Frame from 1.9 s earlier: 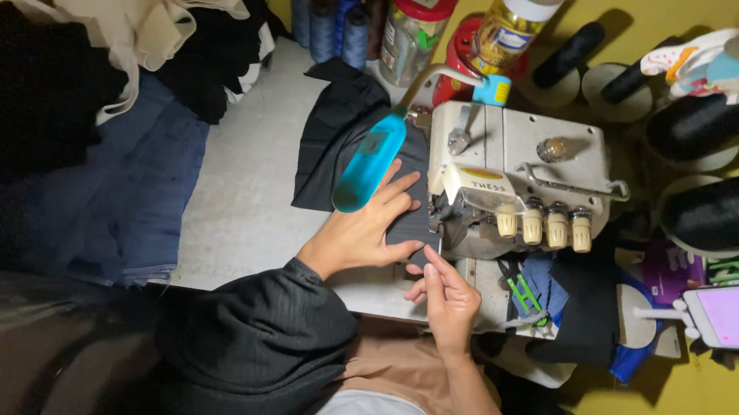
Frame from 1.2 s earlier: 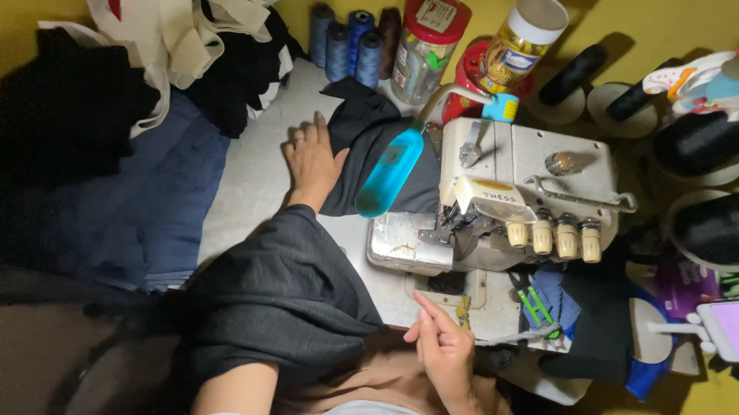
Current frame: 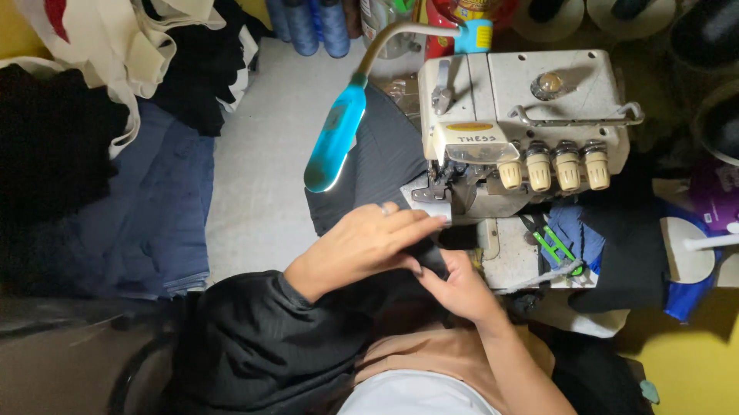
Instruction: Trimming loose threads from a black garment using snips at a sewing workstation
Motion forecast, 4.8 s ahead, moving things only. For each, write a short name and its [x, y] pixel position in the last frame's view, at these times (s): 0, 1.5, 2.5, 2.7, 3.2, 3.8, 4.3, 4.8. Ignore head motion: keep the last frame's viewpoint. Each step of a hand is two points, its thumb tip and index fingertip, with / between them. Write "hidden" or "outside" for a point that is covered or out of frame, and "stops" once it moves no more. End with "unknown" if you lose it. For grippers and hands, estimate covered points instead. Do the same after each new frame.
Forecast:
black ribbed garment: [375, 184] [391, 217] [379, 166] [379, 156] [390, 196] [392, 201] [383, 179] [325, 158]
left hand: [420, 272]/[435, 221] [398, 181]/[377, 179] [434, 220]/[428, 183] [435, 210]/[428, 173] [420, 279]/[427, 281] [420, 288]/[428, 294] [428, 250]/[429, 224] [423, 216]/[410, 179]
right hand: [420, 270]/[416, 267] [434, 273]/[441, 292] [440, 295]/[463, 319] [438, 290]/[464, 312] [452, 294]/[448, 264] [450, 306]/[452, 273] [435, 299]/[449, 266] [434, 229]/[433, 209]

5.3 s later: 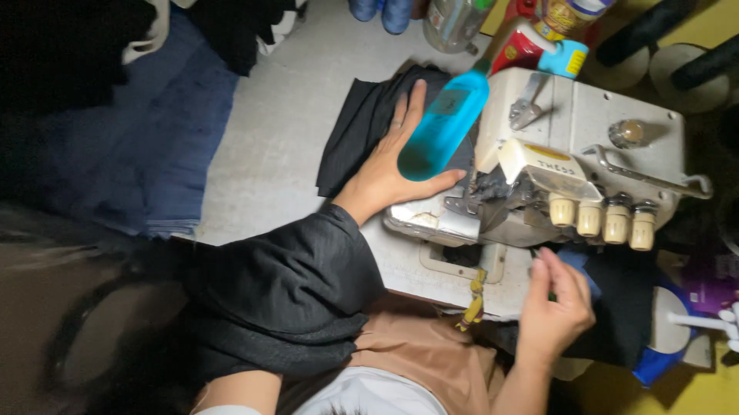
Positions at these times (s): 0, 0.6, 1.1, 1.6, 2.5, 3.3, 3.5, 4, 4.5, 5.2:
black ribbed garment: [367, 127] [400, 211] [320, 246] [360, 222] [365, 224] [421, 249] [424, 257] [385, 246] [380, 241] [378, 219]
green thread snips: [547, 282] [577, 285] [373, 243] [483, 282] [552, 290] stops
left hand: [462, 172]/[425, 87] [408, 177]/[393, 169] [293, 205]/[284, 211] [374, 268]/[361, 259] [361, 291]/[351, 294] [433, 202]/[445, 176] [443, 220]/[456, 180] [301, 257]/[314, 213] [229, 242]/[242, 211] [354, 241]/[357, 223]
right hand: [538, 261]/[544, 252] [566, 289]/[588, 280] [379, 253]/[381, 225] [483, 295]/[490, 268] [440, 269]/[430, 255] [398, 313]/[402, 287] [390, 311]/[396, 287] [401, 294]/[398, 285] [406, 293]/[401, 286] [405, 293]/[403, 281]

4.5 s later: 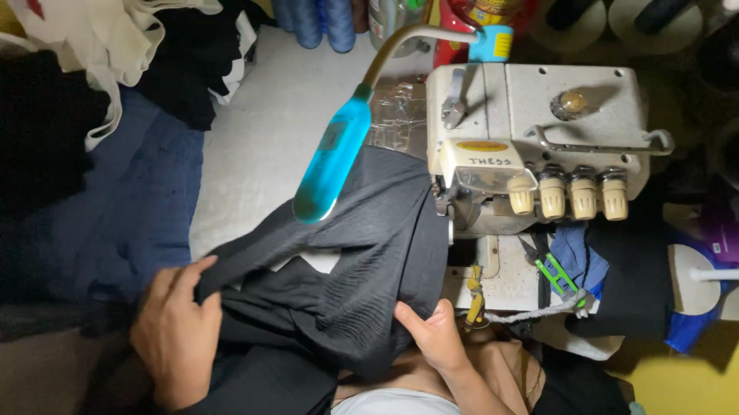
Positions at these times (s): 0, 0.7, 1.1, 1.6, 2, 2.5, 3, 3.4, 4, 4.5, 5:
black ribbed garment: [358, 259] [352, 238] [338, 245] [349, 265] [367, 236] [377, 242] [372, 242] [363, 234] [347, 244] [342, 248] [356, 237]
left hand: [208, 292]/[214, 261] [330, 266]/[331, 247] [237, 259]/[210, 264] [158, 264]/[155, 278] [376, 298]/[350, 280] [340, 246]/[351, 231] [320, 206]/[308, 224] [317, 231]/[325, 215] [285, 231]/[266, 204] [215, 267]/[246, 262] [191, 279]/[217, 269]
right hand: [396, 305]/[391, 299] [393, 306]/[391, 294] [391, 303]/[388, 296] [390, 318]/[389, 296] [398, 294]/[395, 290] [395, 298]/[390, 289] [402, 280]/[403, 289] [418, 269]/[417, 245] [402, 289]/[402, 269] stops

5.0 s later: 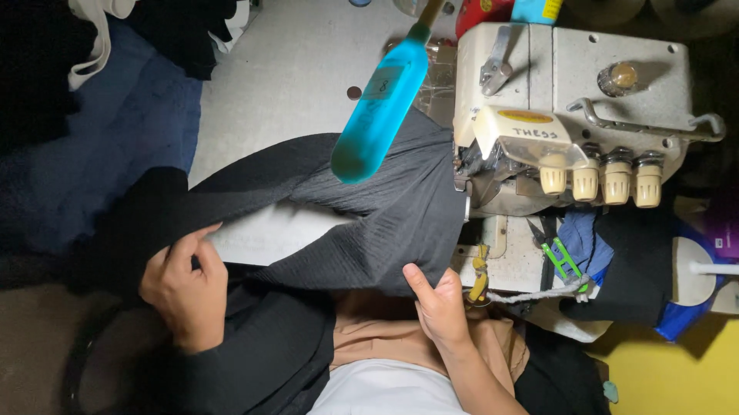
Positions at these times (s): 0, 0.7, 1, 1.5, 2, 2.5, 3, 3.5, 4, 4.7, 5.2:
black ribbed garment: [364, 207] [346, 217] [347, 213] [353, 210] [374, 197] [378, 200] [369, 202] [366, 198] [345, 185] [332, 194] [246, 191]
green thread snips: [558, 255] [558, 255] [558, 255] [558, 255] [558, 255] [558, 255] [558, 255] [558, 258] [586, 261] [454, 192] [557, 248]
left hand: [185, 240]/[214, 231] [264, 315]/[247, 289] [254, 302]/[241, 304] [301, 267]/[307, 259] [354, 233]/[338, 240] [343, 181]/[357, 177] [325, 171]/[332, 156] [321, 159]/[331, 152] [293, 166]/[294, 149] [293, 224]/[281, 239] [358, 291]/[357, 304]
right hand: [409, 267]/[408, 248] [412, 265]/[408, 252] [410, 265]/[408, 251] [418, 256]/[420, 235] [415, 262]/[417, 243] [414, 255]/[426, 250] [441, 230]/[432, 245] [560, 265]/[574, 245] [592, 274]/[598, 262] [459, 210]/[459, 188] [555, 257]/[566, 235]

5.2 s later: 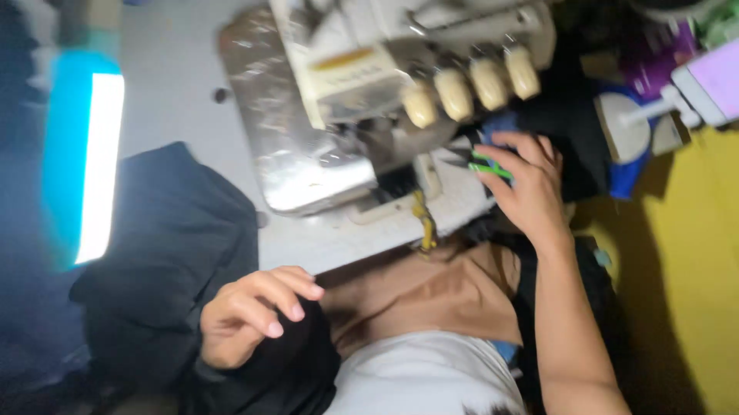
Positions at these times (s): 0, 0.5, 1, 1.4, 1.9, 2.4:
green thread snips: [482, 165] [497, 164] stops
black fabric piece: [589, 282] [571, 301] [555, 303] [560, 297] [557, 297] [580, 328]
left hand: [264, 321]/[270, 334] [284, 295]/[293, 293] [273, 293]/[275, 287] [273, 294]/[275, 287] [301, 289]/[302, 283] [300, 288]/[302, 281]
right hand: [479, 177]/[479, 150] [611, 270]/[611, 265] [590, 289]/[595, 289] [589, 284]/[601, 280] [549, 335]/[572, 328] [635, 329]/[642, 328]

